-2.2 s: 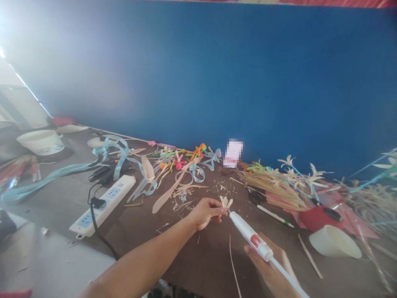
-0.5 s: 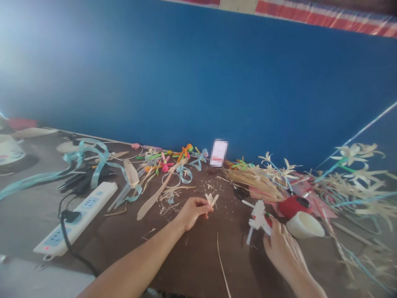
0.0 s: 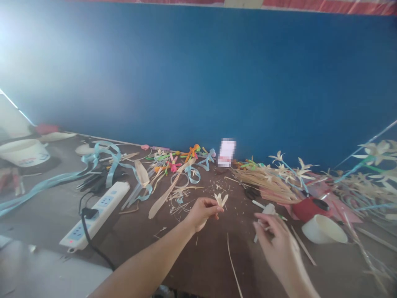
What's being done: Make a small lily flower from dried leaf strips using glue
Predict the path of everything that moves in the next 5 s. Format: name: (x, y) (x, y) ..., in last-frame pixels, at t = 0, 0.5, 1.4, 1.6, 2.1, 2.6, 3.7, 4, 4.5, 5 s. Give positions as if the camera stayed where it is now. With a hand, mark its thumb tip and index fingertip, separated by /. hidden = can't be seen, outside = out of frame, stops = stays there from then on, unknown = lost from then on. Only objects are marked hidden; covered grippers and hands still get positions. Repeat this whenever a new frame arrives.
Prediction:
right hand: (258, 224)/(256, 216) (227, 208)/(225, 209) (230, 211)/(225, 212) (229, 212)/(225, 212) (226, 214)/(222, 210) (224, 214)/(221, 208) (224, 209)/(222, 210) (225, 209)/(222, 212) (225, 210)/(222, 212) (225, 211)/(222, 216)

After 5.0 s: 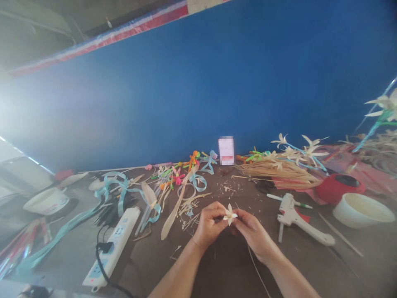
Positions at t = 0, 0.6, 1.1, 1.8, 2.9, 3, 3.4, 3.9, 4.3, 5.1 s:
small cream dried-leaf lily flower: (230, 215) (223, 207) (191, 189) (186, 186) (201, 193) stops
left hand: (233, 219)/(234, 218) (226, 210)/(226, 214) (198, 193)/(198, 193) (192, 191)/(192, 190) (206, 198)/(207, 196) (206, 198)/(207, 196) (207, 198)/(208, 196) (207, 197)/(207, 195) (207, 198)/(208, 196) (208, 199)/(208, 198)
right hand: (233, 217)/(232, 223) (234, 215)/(232, 216) (292, 182)/(287, 176) (220, 195)/(216, 196) (216, 204)/(214, 205) (217, 204)/(214, 202) (218, 201)/(215, 201) (218, 203)/(214, 206) stops

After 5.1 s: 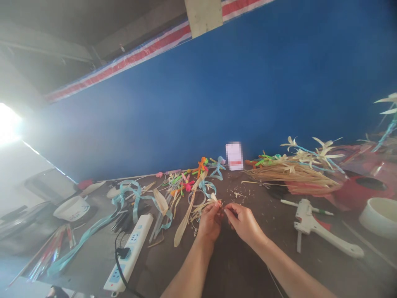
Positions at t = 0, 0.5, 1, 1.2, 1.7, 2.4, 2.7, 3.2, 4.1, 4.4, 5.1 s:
small cream dried-leaf lily flower: (213, 199) (216, 198) (217, 198) (216, 197) (219, 199) (220, 203) (223, 206) (226, 207) (227, 205) (226, 206) (229, 210)
left hand: (219, 205)/(219, 204) (222, 206)/(222, 207) (222, 205)/(224, 206) (221, 204)/(223, 205) (222, 206)/(225, 207) (224, 209)/(226, 211) (226, 212)/(229, 213) (228, 213)/(231, 211) (226, 211)/(230, 209) (224, 211)/(229, 210) (226, 215)/(232, 213)

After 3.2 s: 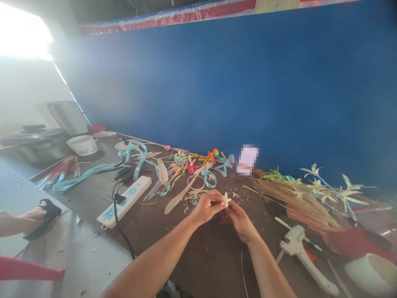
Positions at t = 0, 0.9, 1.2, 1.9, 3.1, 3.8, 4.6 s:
small cream dried-leaf lily flower: (226, 199) (226, 198) (225, 198) (227, 203) (227, 205) (228, 214) (234, 223)
left hand: (227, 205)/(230, 205) (223, 203)/(227, 203) (221, 202)/(227, 203) (221, 206)/(228, 206) (223, 209)/(228, 210) (225, 214)/(228, 217) (231, 224)/(233, 225)
right hand: (225, 205)/(220, 205) (226, 204)/(227, 201) (227, 205)/(226, 201) (230, 203)/(228, 205) (233, 205)/(234, 208) (231, 210)/(230, 212) (232, 213)/(234, 217)

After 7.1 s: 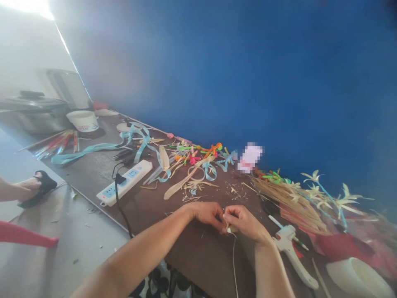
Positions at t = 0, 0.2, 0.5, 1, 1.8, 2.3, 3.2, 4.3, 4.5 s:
small cream dried-leaf lily flower: (230, 228) (234, 222) (231, 202) (229, 200) (226, 189) (224, 194) (227, 192) (223, 189) (224, 189)
left hand: (226, 234)/(229, 234) (229, 226)/(232, 226) (230, 206)/(231, 206) (227, 203)/(228, 202) (226, 195)/(227, 197) (226, 203)/(225, 202) (230, 199)/(229, 201) stops
right hand: (223, 216)/(227, 225) (235, 198)/(232, 206) (245, 192)/(239, 197) (236, 195)/(233, 201) (229, 198)/(225, 201) (229, 204)/(223, 207) (228, 200)/(224, 201) stops

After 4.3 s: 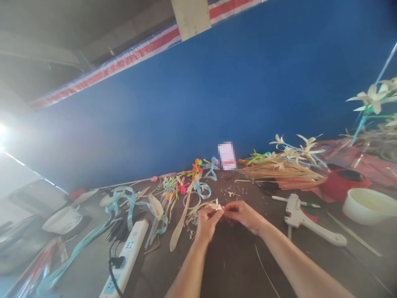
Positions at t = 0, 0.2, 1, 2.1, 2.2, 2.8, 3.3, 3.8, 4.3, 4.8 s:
small cream dried-leaf lily flower: (216, 206) (217, 206) (220, 209) (220, 213) (221, 213) (217, 207) (217, 206) (215, 202) (212, 203) (210, 201)
left hand: (223, 211)/(225, 211) (224, 211)/(227, 211) (225, 215)/(227, 217) (225, 215)/(224, 220) (225, 215)/(225, 219) (224, 213)/(226, 215) (221, 210)/(223, 211) (220, 209)/(222, 208) (219, 208)/(221, 208) (217, 207)/(219, 206)

